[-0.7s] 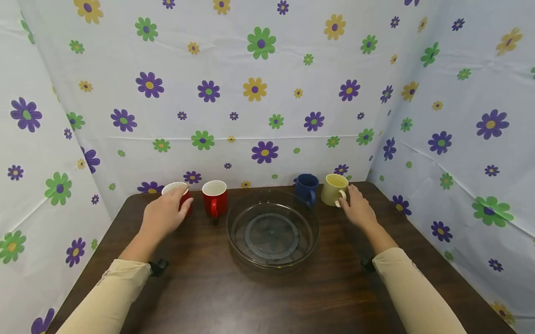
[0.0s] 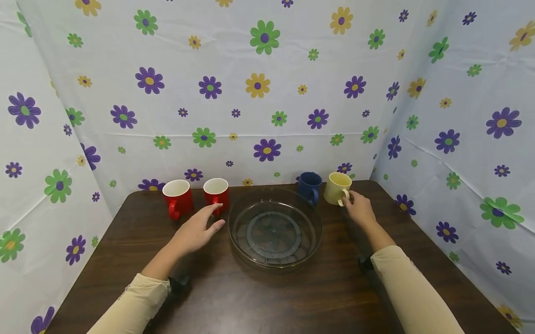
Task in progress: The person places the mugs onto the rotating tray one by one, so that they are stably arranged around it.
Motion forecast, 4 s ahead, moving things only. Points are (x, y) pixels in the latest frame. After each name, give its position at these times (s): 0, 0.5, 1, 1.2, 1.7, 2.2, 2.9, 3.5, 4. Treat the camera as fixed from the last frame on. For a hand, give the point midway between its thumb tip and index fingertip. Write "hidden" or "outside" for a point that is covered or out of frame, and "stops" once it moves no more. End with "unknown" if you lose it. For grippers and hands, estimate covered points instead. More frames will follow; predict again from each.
yellow mug: (338, 188) (337, 188) (337, 188) (337, 188) (339, 187) (342, 186) (344, 183) (340, 176) (331, 176)
left hand: (221, 215) (231, 222) stops
right hand: (347, 196) (346, 196) (347, 198) (347, 198) (350, 196) (354, 196) (356, 194) (355, 188) (349, 187)

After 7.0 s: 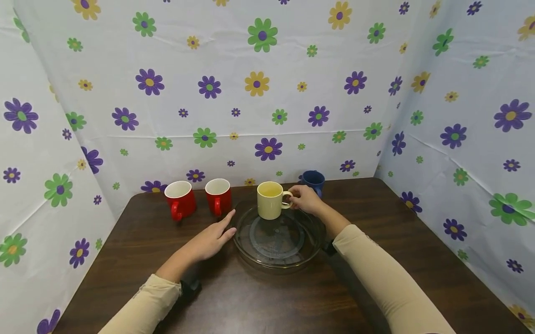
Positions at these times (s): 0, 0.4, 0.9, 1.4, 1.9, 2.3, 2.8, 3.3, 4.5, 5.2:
blue mug: (313, 182) (313, 182) (313, 182) (313, 182) (310, 185) (310, 184) (311, 185) (313, 181) (318, 175) (308, 192)
right hand: (288, 199) (290, 198) (313, 182) (321, 188) (316, 195) (316, 195) (319, 194) (323, 191) (329, 184) (320, 203)

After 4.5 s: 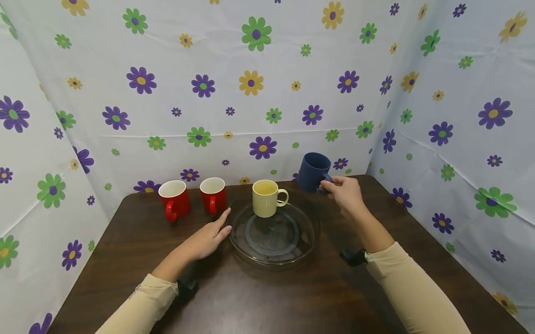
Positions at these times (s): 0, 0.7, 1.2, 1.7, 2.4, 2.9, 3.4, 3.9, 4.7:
blue mug: (313, 173) (305, 189) (294, 203) (290, 210) stops
right hand: (324, 182) (315, 200) (304, 214) (298, 222) (294, 229) (294, 232) (293, 230) (292, 229) (305, 214)

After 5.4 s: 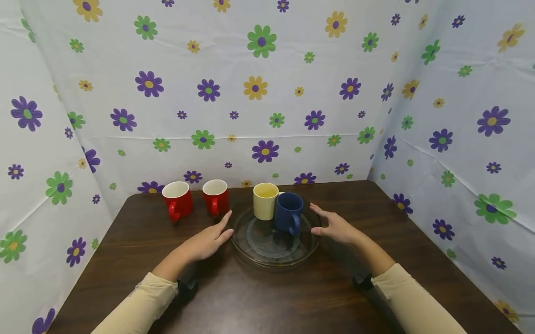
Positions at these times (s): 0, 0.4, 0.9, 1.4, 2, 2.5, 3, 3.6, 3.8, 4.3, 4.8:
left hand: (230, 222) (215, 217) (212, 209) (214, 211) (216, 210) (214, 211) (211, 209) (206, 205) (205, 202) (208, 202) (212, 203)

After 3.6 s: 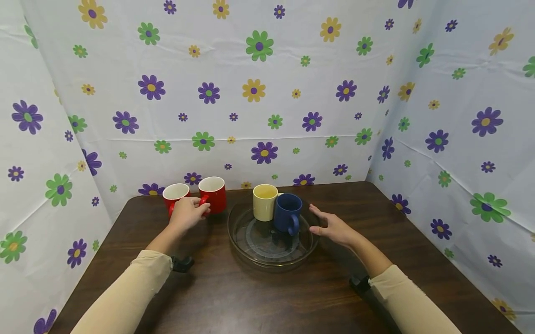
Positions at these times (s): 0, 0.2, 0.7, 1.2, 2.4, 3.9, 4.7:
red mug with white inside: (212, 195) (213, 193) (217, 191) (222, 193) (241, 205) (267, 224) (275, 229)
left hand: (206, 205) (205, 203) (207, 202) (212, 203) (227, 215) (251, 230) (258, 236)

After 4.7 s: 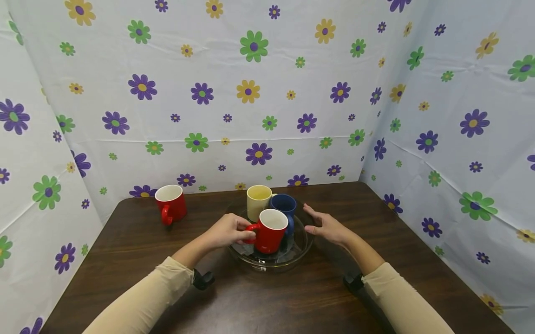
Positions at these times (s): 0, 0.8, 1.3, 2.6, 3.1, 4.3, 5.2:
yellow mug: (259, 201) (259, 201) (259, 201) (259, 201) (259, 201) (241, 213) (239, 218)
blue mug: (284, 209) (284, 209) (284, 209) (284, 209) (284, 209) (266, 206) (262, 207)
red mug with white inside: (271, 231) (273, 232) (272, 232) (273, 232) (273, 232) (279, 227) (280, 224)
left hand: (254, 239) (256, 238) (254, 241) (224, 213) (225, 218) (224, 239) (218, 216)

